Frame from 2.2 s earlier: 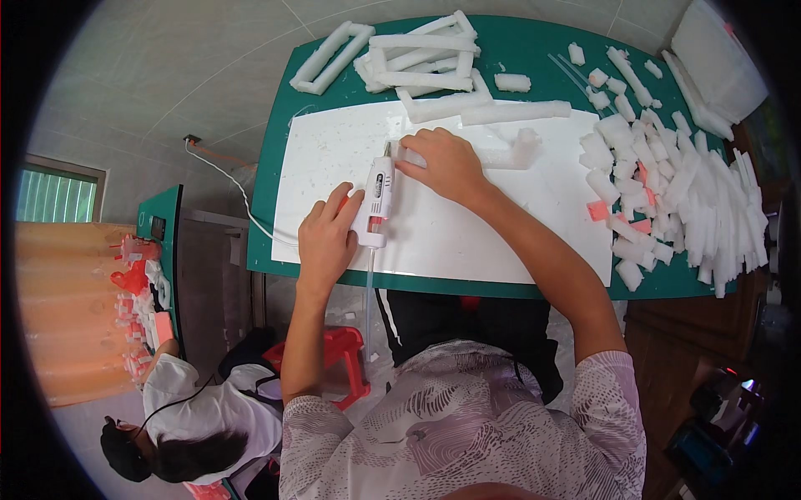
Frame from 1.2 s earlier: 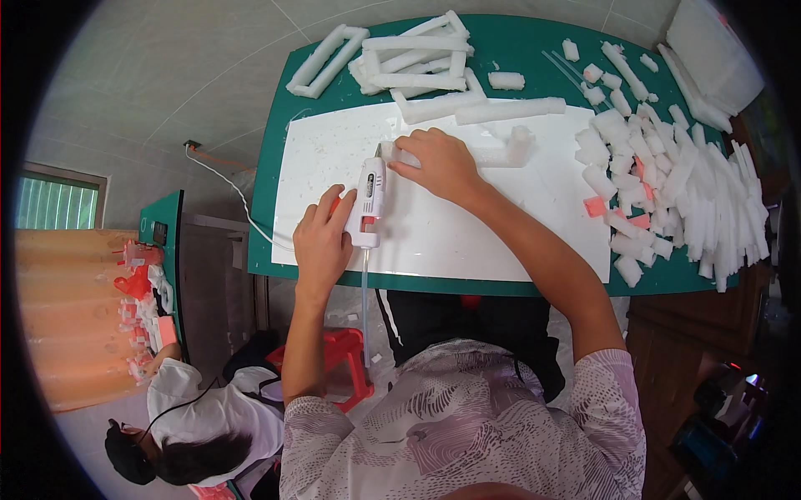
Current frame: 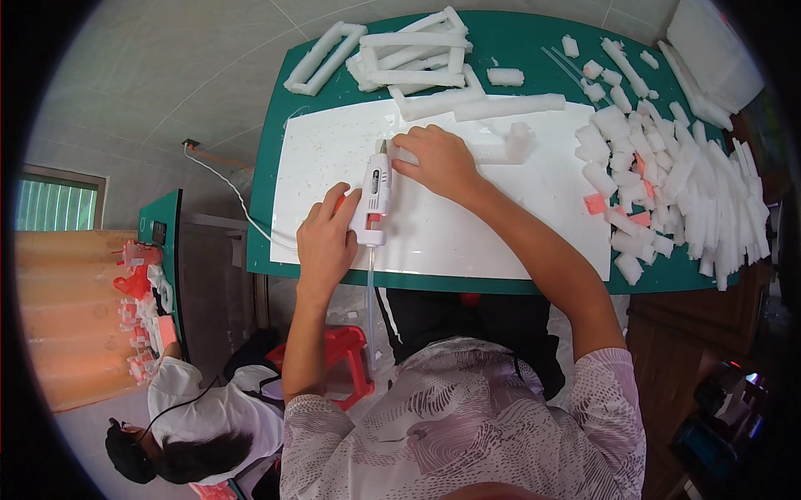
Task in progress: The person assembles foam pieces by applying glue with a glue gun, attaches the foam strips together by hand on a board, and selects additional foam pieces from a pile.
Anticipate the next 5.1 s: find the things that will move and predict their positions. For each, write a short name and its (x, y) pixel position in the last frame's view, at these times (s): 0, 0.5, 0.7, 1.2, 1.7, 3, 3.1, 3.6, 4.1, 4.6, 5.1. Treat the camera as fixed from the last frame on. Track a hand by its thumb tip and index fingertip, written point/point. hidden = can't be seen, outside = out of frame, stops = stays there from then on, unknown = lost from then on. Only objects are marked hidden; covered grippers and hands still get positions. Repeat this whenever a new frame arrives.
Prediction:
left hand: (340, 227)/(354, 192) (342, 228)/(354, 191) (342, 227)/(355, 190) (341, 227)/(354, 191) (341, 227)/(354, 191) (356, 217)/(351, 190) stops

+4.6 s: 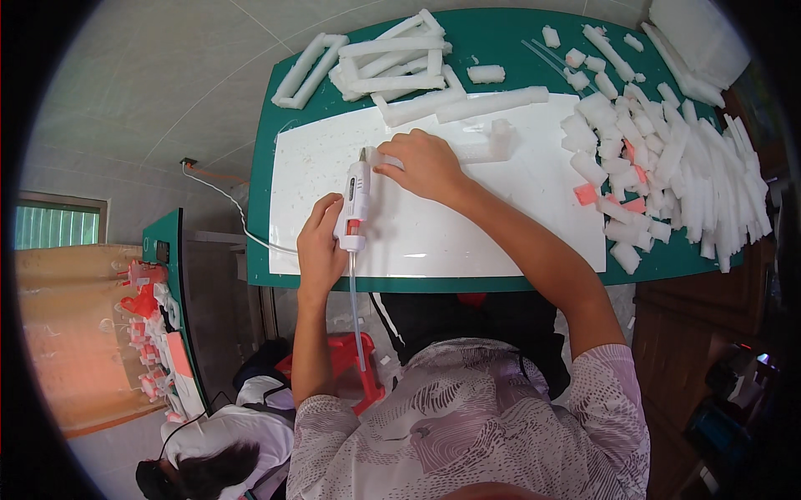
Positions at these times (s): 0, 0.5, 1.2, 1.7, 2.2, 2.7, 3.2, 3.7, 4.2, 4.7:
white hot glue gun: (355, 204) (354, 204) (354, 205) (342, 209) (274, 228) (255, 243) (255, 243) (278, 236) (292, 232) (306, 228)
U-shaped white foam piece: (454, 152) (454, 153) (455, 153) (457, 152) (468, 148) (482, 141) (487, 141) (452, 146) (449, 157) (429, 195)
left hand: (349, 223)/(342, 197) (347, 223)/(340, 197) (348, 222)/(340, 198) (336, 228)/(329, 203) (305, 247)/(295, 219) (290, 280)/(280, 244) (291, 283)/(281, 245) (309, 268)/(308, 239) (319, 267)/(317, 239) (327, 266)/(326, 235)
right hand: (377, 168)/(382, 154) (377, 168)/(382, 153) (377, 167)/(383, 152) (378, 168)/(385, 153) (386, 166)/(394, 147) (400, 167)/(397, 123) (404, 160)/(395, 108) (528, 98)/(542, 75) (499, 134)/(509, 105) (487, 168)/(481, 126)

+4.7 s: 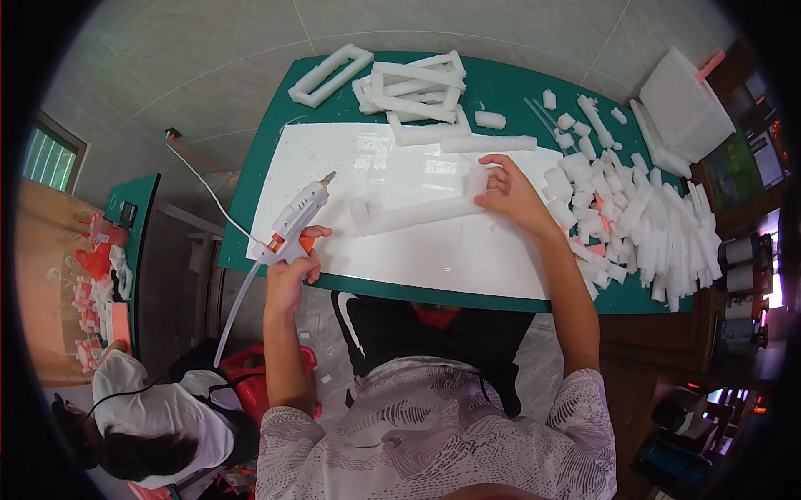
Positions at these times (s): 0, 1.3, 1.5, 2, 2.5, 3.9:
white hot glue gun: (298, 219) (416, 230) stops
U-shaped white foam piece: (419, 214) (403, 184) stops
left hand: (311, 261)/(315, 230) (369, 239)/(396, 215) stops
right hand: (475, 200)/(476, 164) (447, 210)/(452, 190) stops

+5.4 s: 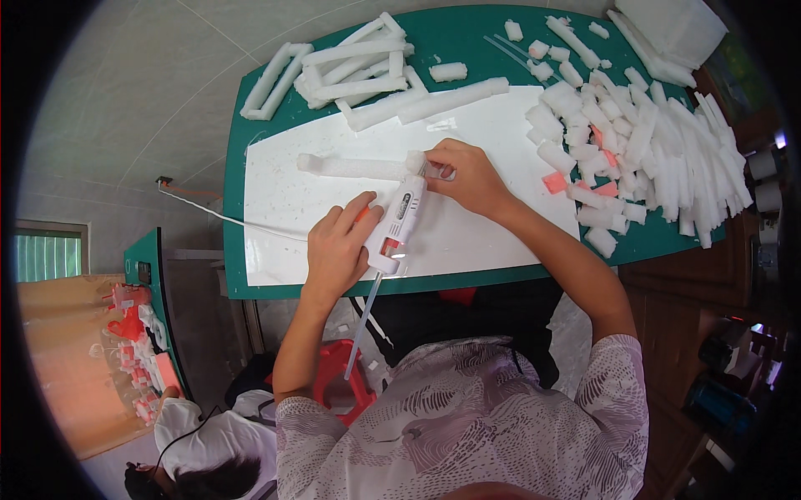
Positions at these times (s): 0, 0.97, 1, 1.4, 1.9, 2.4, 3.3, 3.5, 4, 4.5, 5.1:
white hot glue gun: (400, 221) (393, 214) (392, 215) (392, 213) (386, 213) (389, 211) (388, 212) (389, 211) (393, 212) (395, 216) (385, 219)
left hand: (354, 239)/(375, 210) (374, 233)/(375, 207) (374, 233)/(375, 207) (379, 232)/(376, 205) (381, 230)/(378, 204) (384, 231)/(379, 201) (383, 229)/(380, 203) (384, 230)/(378, 202) (386, 231)/(377, 204) (383, 234)/(379, 209) (380, 236)/(373, 210)

